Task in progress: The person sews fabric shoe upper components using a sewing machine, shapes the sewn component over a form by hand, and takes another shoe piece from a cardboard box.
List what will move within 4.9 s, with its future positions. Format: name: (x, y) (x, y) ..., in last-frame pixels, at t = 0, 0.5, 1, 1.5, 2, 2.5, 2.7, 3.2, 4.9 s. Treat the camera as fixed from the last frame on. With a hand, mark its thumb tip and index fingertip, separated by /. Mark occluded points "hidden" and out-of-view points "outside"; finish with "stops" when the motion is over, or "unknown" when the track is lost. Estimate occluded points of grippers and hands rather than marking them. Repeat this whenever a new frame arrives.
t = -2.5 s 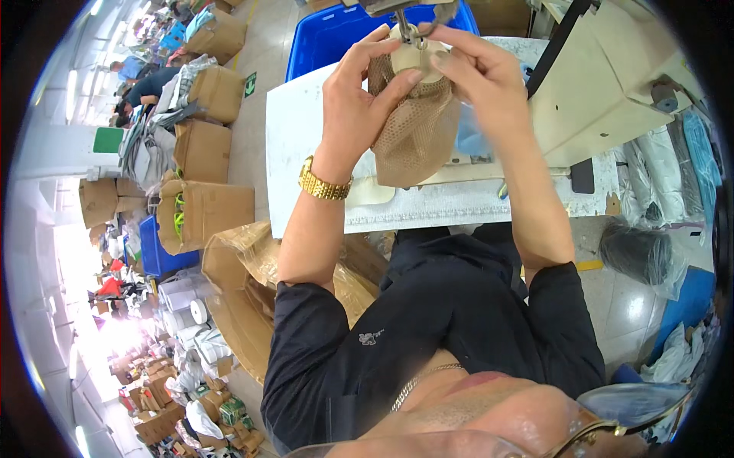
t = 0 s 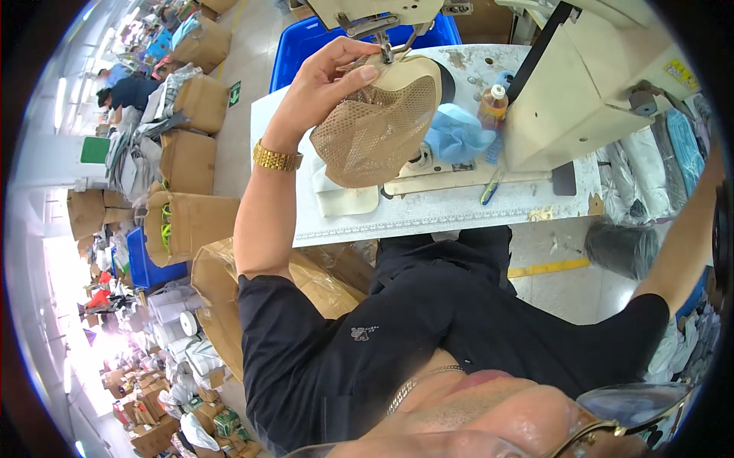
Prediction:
beige mesh shoe upper piece: (376, 121) (398, 112) (396, 107) (394, 106) (389, 107) (384, 107) (381, 105) (379, 101) (386, 89)
left hand: (371, 71)/(375, 52) (395, 106)/(393, 82) (379, 104)/(378, 84) (376, 99)/(384, 76) (371, 108)/(384, 87) (361, 101)/(377, 85) (358, 99)/(377, 84) (348, 90)/(372, 77) (368, 87)/(382, 73)

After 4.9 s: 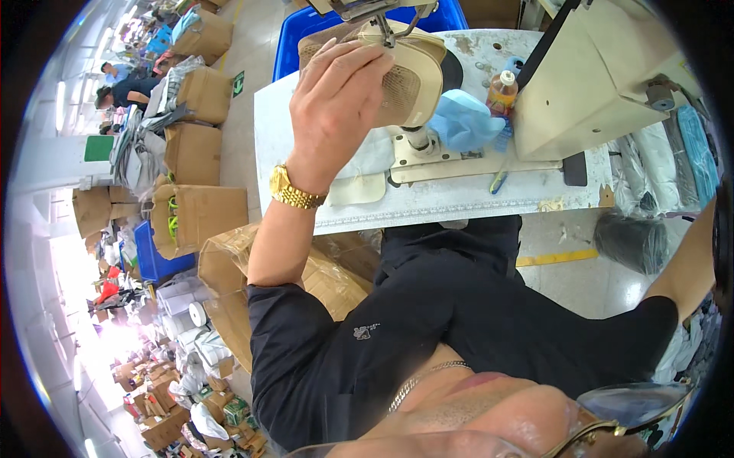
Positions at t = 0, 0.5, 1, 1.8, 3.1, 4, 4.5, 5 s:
left hand: (373, 73)/(387, 58) (360, 62)/(379, 50) (369, 60)/(379, 50) (385, 61)/(381, 41) (376, 51)/(376, 37) (376, 60)/(375, 39) (373, 54)/(371, 37) (373, 46)/(367, 38)

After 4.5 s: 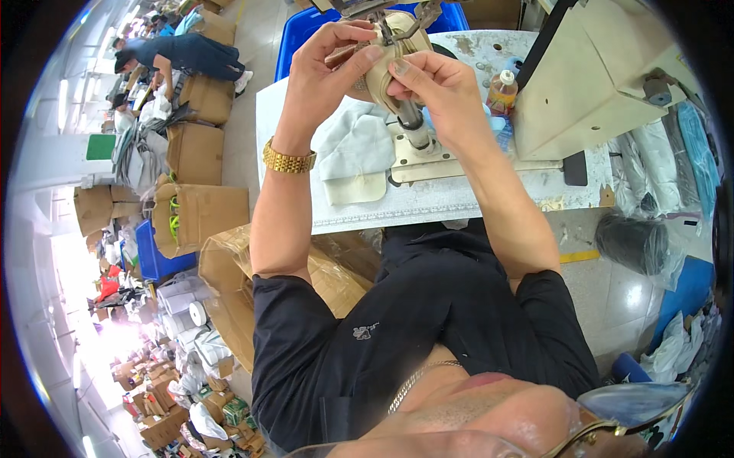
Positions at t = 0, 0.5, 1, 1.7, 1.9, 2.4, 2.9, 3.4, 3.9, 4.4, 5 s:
beige mesh shoe upper piece: (382, 66) (380, 67) (379, 70) (365, 76) (359, 82) (354, 90) (352, 101) (360, 109) (360, 99) (356, 96) (359, 90)
left hand: (373, 53)/(372, 36) (374, 45)/(368, 37) (369, 46)/(363, 36) (377, 52)/(366, 48) (375, 50)/(366, 45) (376, 62)/(379, 46) (374, 62)/(376, 41) (378, 73)/(380, 44) (388, 92)/(381, 58) (385, 77)/(381, 47) (387, 91)/(384, 57)
right hand: (398, 66)/(389, 73) (401, 54)/(395, 67) (394, 72)/(396, 78) (394, 73)/(392, 78) (395, 69)/(390, 75) (386, 104)/(387, 77) (393, 91)/(385, 68) (392, 117)/(390, 69) (396, 110)/(391, 70) (397, 98)/(391, 67) (407, 95)/(394, 79)

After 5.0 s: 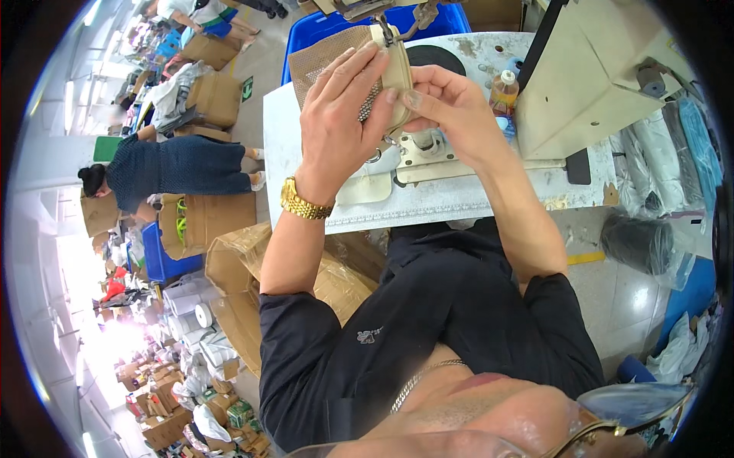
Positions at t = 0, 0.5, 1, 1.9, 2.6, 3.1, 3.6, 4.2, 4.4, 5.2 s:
beige mesh shoe upper piece: (362, 89) (361, 88) (365, 89) (365, 98) (371, 108) (381, 113) (389, 112) (397, 114) (397, 113) (392, 100)
left hand: (389, 90)/(386, 57) (387, 78)/(383, 46) (388, 66)/(381, 36) (378, 52)/(380, 26) (375, 47)/(380, 30) (379, 44)/(384, 29) (375, 37)/(385, 28) (380, 39)/(373, 25) (418, 86)/(371, 39) (439, 88)/(368, 40)
right hand: (409, 94)/(396, 79) (406, 84)/(395, 70) (403, 71)/(406, 50) (389, 72)/(402, 41) (394, 69)/(402, 37) (396, 66)/(403, 38) (392, 73)/(401, 39) (417, 62)/(408, 58) (417, 63)/(409, 57) (412, 41)/(409, 39)

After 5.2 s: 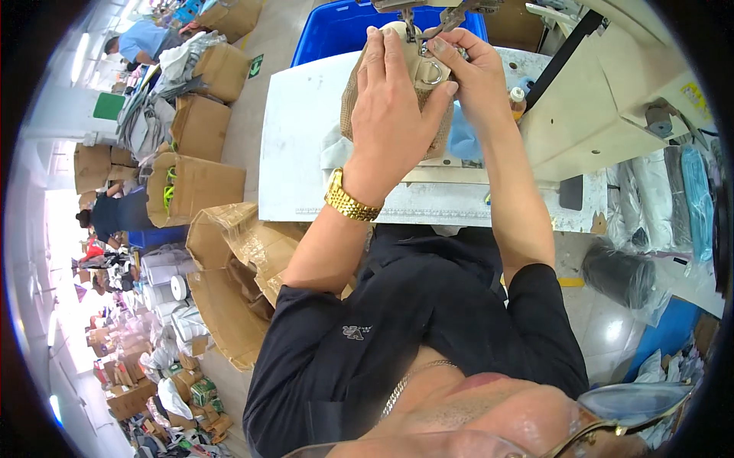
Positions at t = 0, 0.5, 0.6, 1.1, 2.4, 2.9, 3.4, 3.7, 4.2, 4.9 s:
beige mesh shoe upper piece: (401, 96) (408, 91) (404, 89) (403, 90) (400, 89) (394, 89) (417, 92) (406, 89) (381, 80) (419, 86)
left hand: (450, 92)/(390, 34) (441, 90)/(395, 38) (438, 87)/(393, 34) (428, 87)/(393, 33) (418, 79)/(402, 28) (420, 76)/(403, 28) (450, 73)/(432, 31) (445, 75)/(423, 40) (433, 79)/(434, 61) (417, 65)/(400, 59)
right hand: (432, 43)/(428, 41) (438, 37)/(432, 38) (435, 39)/(428, 36) (469, 70)/(459, 50) unknown

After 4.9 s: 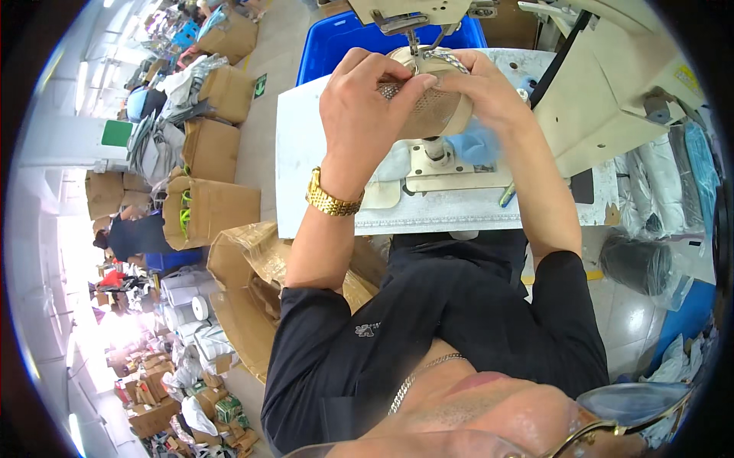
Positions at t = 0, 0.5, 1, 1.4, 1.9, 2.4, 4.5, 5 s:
beige mesh shoe upper piece: (424, 101) (423, 95) (418, 99) (418, 99) (412, 102) (407, 100) (410, 88) (416, 80)
left hand: (421, 80)/(404, 76) (413, 84)/(394, 85) (406, 80)/(394, 66) (404, 75)/(396, 63) (402, 72)/(393, 57) (401, 66)/(393, 53) (410, 74)/(401, 64) (415, 69)/(406, 57)
right hand: (433, 82)/(415, 68) (433, 61)/(418, 61) (433, 84)/(414, 72) (429, 74)/(421, 62) (433, 66)/(426, 62) (427, 65)/(422, 59) unknown

